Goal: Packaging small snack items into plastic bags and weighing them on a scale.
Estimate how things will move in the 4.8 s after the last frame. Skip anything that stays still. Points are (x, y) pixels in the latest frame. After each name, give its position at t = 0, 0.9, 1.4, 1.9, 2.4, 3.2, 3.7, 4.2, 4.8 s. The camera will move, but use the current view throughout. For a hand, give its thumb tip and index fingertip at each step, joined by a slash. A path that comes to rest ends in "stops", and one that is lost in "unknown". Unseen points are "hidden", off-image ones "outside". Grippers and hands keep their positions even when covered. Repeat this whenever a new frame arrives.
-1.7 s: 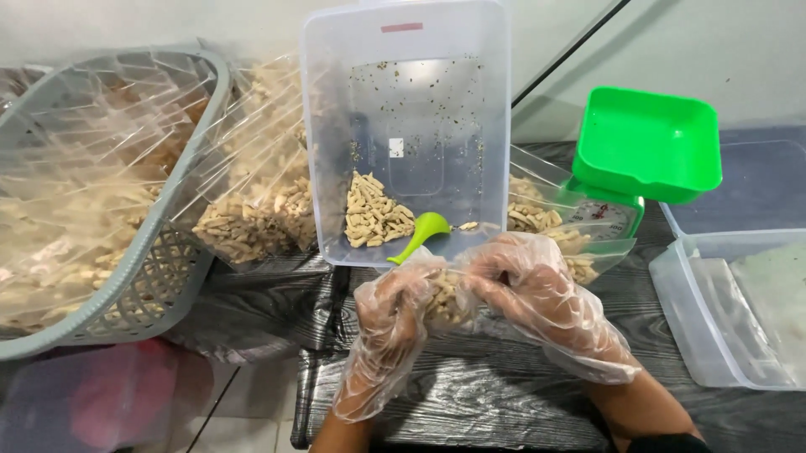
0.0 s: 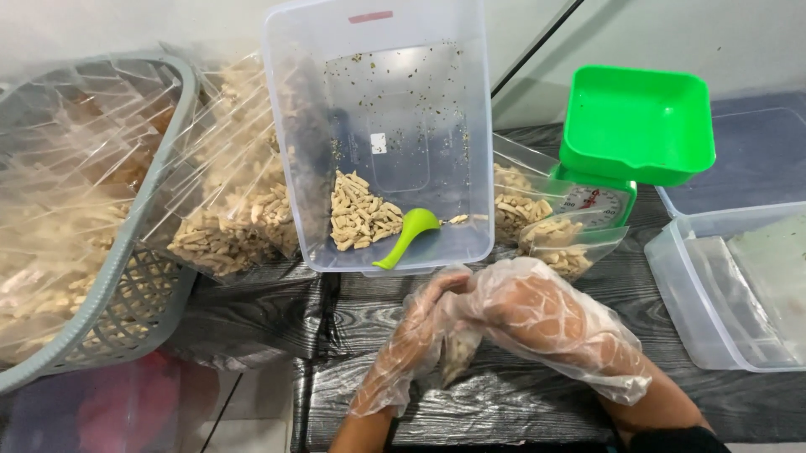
small zip bag of snack sticks: (460, 342) (559, 270) (586, 266) stops
small clear zip bag: hidden hidden hidden (733, 284) (768, 261) (724, 259) (505, 353) (449, 348) (427, 350)
left hand: (458, 309)/(465, 289) (556, 297)/(543, 275) (548, 294)/(527, 284) (545, 295)/(525, 290) (545, 297)/(525, 290) (546, 289)/(533, 303) (447, 314)/(513, 292) (435, 379)/(467, 283) (446, 412)/(442, 274)
right hand: (493, 277)/(451, 310) (546, 268)/(561, 261) (774, 276)/(776, 272) (741, 307)/(767, 280) outside outside (554, 303)/(583, 317) (498, 336)/(472, 322) (446, 334)/(424, 323)

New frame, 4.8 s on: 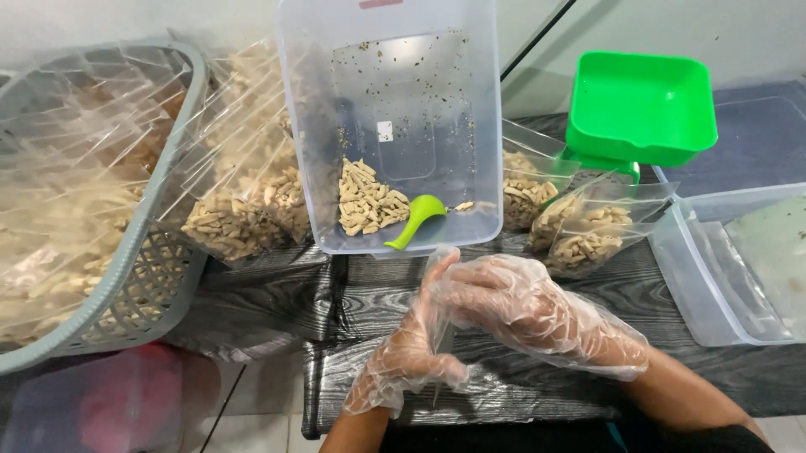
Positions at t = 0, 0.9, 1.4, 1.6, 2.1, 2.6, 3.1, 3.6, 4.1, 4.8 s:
small clear zip bag: (441, 321) (428, 312) (399, 306) (365, 296) (360, 281) (365, 283) (364, 283) (358, 271) (363, 267) (366, 258)
lime green plastic spoon: (418, 219) (418, 219) (418, 219) (418, 219) (425, 190) (414, 190) (408, 186) (430, 169) (445, 189) (419, 226)
left hand: (463, 375)/(454, 249) (448, 361)/(395, 264) (426, 330)/(381, 261) (397, 293)/(354, 261) (400, 284)/(337, 245) (401, 286)/(341, 246) (401, 285)/(343, 245) (392, 269)/(333, 238) (394, 266)/(334, 240) (395, 260)/(334, 235)
right hand: (459, 306)/(439, 294) (463, 328)/(442, 320) (409, 337)/(414, 326) (403, 275)/(388, 220) (400, 192)/(416, 200) (406, 177)/(402, 174) (411, 165)/(410, 172) (472, 143)/(462, 149) (512, 148)/(481, 162) (443, 231)/(423, 241)

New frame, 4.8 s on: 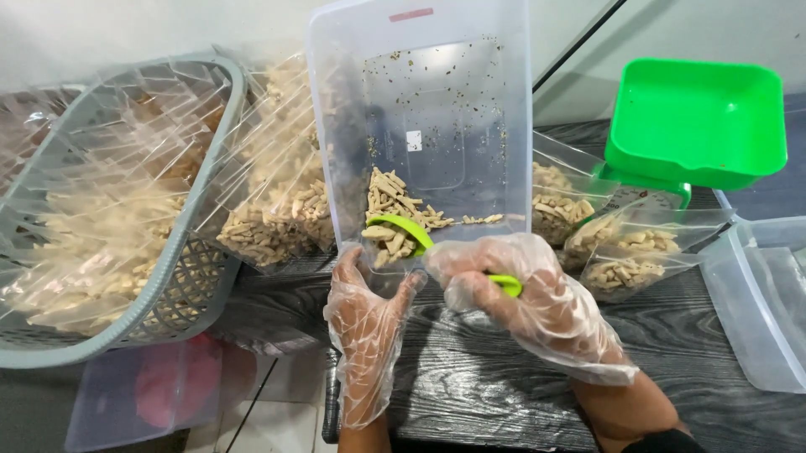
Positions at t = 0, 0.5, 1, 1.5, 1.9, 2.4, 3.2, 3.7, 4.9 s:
small clear zip bag: (388, 271) (382, 278) (379, 291) (387, 302) stops
lime green plastic spoon: (435, 252) (434, 245) (456, 222) (428, 210) (439, 198) (448, 221) (409, 275) (398, 284) (419, 208)
left hand: (416, 274)/(357, 247) (413, 273)/(365, 249) (416, 288)/(348, 257) (424, 301)/(355, 265) (440, 285)/(355, 255) (433, 292)/(358, 260) (420, 293)/(358, 258) (416, 290)/(357, 257) (435, 287)/(360, 253)
right hand: (457, 262)/(437, 269) (480, 302)/(448, 270) (440, 220)/(439, 224) (437, 197)/(433, 204) (465, 173)/(462, 182) (507, 188)/(498, 200) (460, 327)/(434, 306) (430, 358)/(419, 318) (425, 193)/(421, 195)

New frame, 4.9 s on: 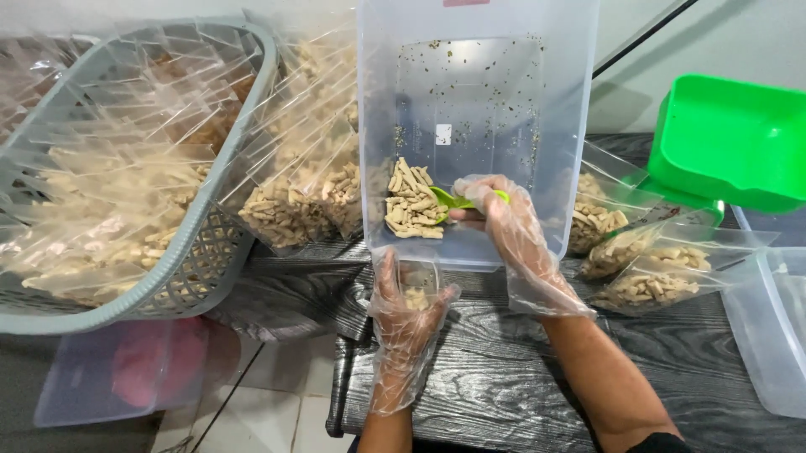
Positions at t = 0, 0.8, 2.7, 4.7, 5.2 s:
lime green plastic spoon: (458, 200) (488, 198) (536, 231) (505, 238) (485, 278)
right hand: (467, 185)/(459, 187) (576, 171)/(544, 175) (603, 285)/(531, 267) (607, 234)/(550, 243) (549, 351)/(492, 302)

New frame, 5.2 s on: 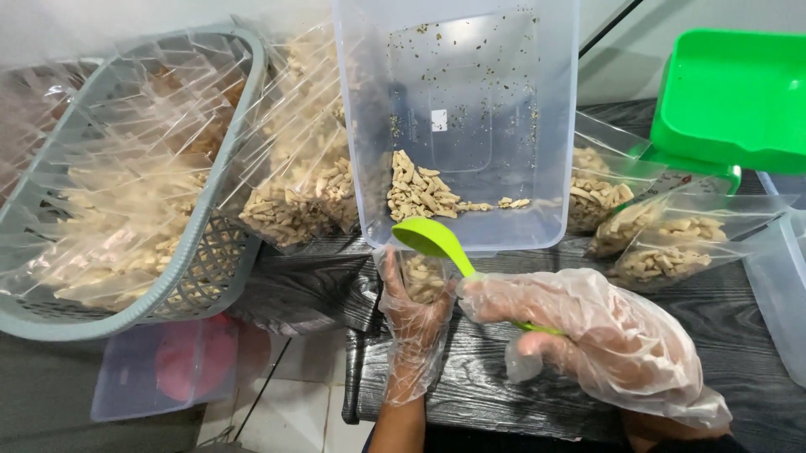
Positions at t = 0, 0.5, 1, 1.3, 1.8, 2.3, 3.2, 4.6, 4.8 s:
small clear zip bag: (423, 276) (417, 277) (417, 276) (416, 277) (416, 277) (420, 275) (414, 279) (456, 314) (461, 314)
lime green plastic spoon: (463, 266) (492, 180) (458, 191) (459, 185) (467, 205) (442, 257) (460, 214) (487, 241) (487, 241)
left hand: (452, 281)/(387, 248) (460, 276)/(391, 247) (462, 276)/(393, 247) (458, 274)/(387, 246) (443, 278)/(384, 249) (446, 279)/(385, 249) (450, 290)/(390, 249) (486, 339)/(474, 281) (484, 343)/(471, 284)
right hand: (527, 336)/(473, 289) (487, 186)/(478, 192) (471, 176)/(458, 185) (492, 157)/(490, 162) (576, 171)/(527, 191) (537, 309)/(481, 294) (536, 208)/(525, 235) (512, 258)/(476, 241) (466, 292)/(447, 258)

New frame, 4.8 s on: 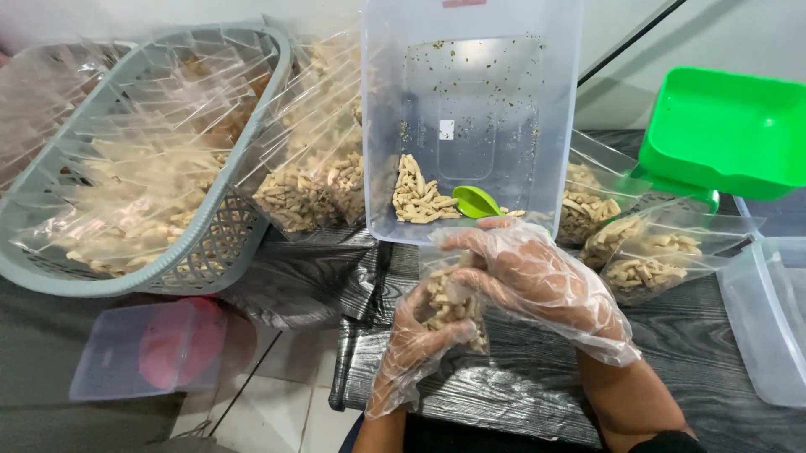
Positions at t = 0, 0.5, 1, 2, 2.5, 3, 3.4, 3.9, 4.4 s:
small clear zip bag: (453, 299) (450, 286) (457, 278) (450, 254) (455, 257) (461, 261) (437, 278) (445, 280) (438, 278)
lime green plastic spoon: (485, 206) (485, 206) (485, 206) (485, 206) (485, 206) (485, 206) (485, 206) (479, 206) (443, 204)
left hand: (473, 328)/(464, 276) (459, 308)/(448, 271) (431, 303)/(439, 283) (408, 293)/(403, 294) (412, 291)/(413, 283) (425, 300)/(420, 302) (465, 301)/(434, 251) (471, 308)/(451, 275) (463, 299)/(444, 271)
right hand: (460, 278)/(445, 246) (460, 274)/(429, 282) (473, 253)/(478, 250) (508, 210)/(501, 221) (523, 221)/(509, 225) (511, 226)/(505, 224) (441, 277)/(442, 265) (486, 216)/(495, 203) (464, 201)/(459, 204)

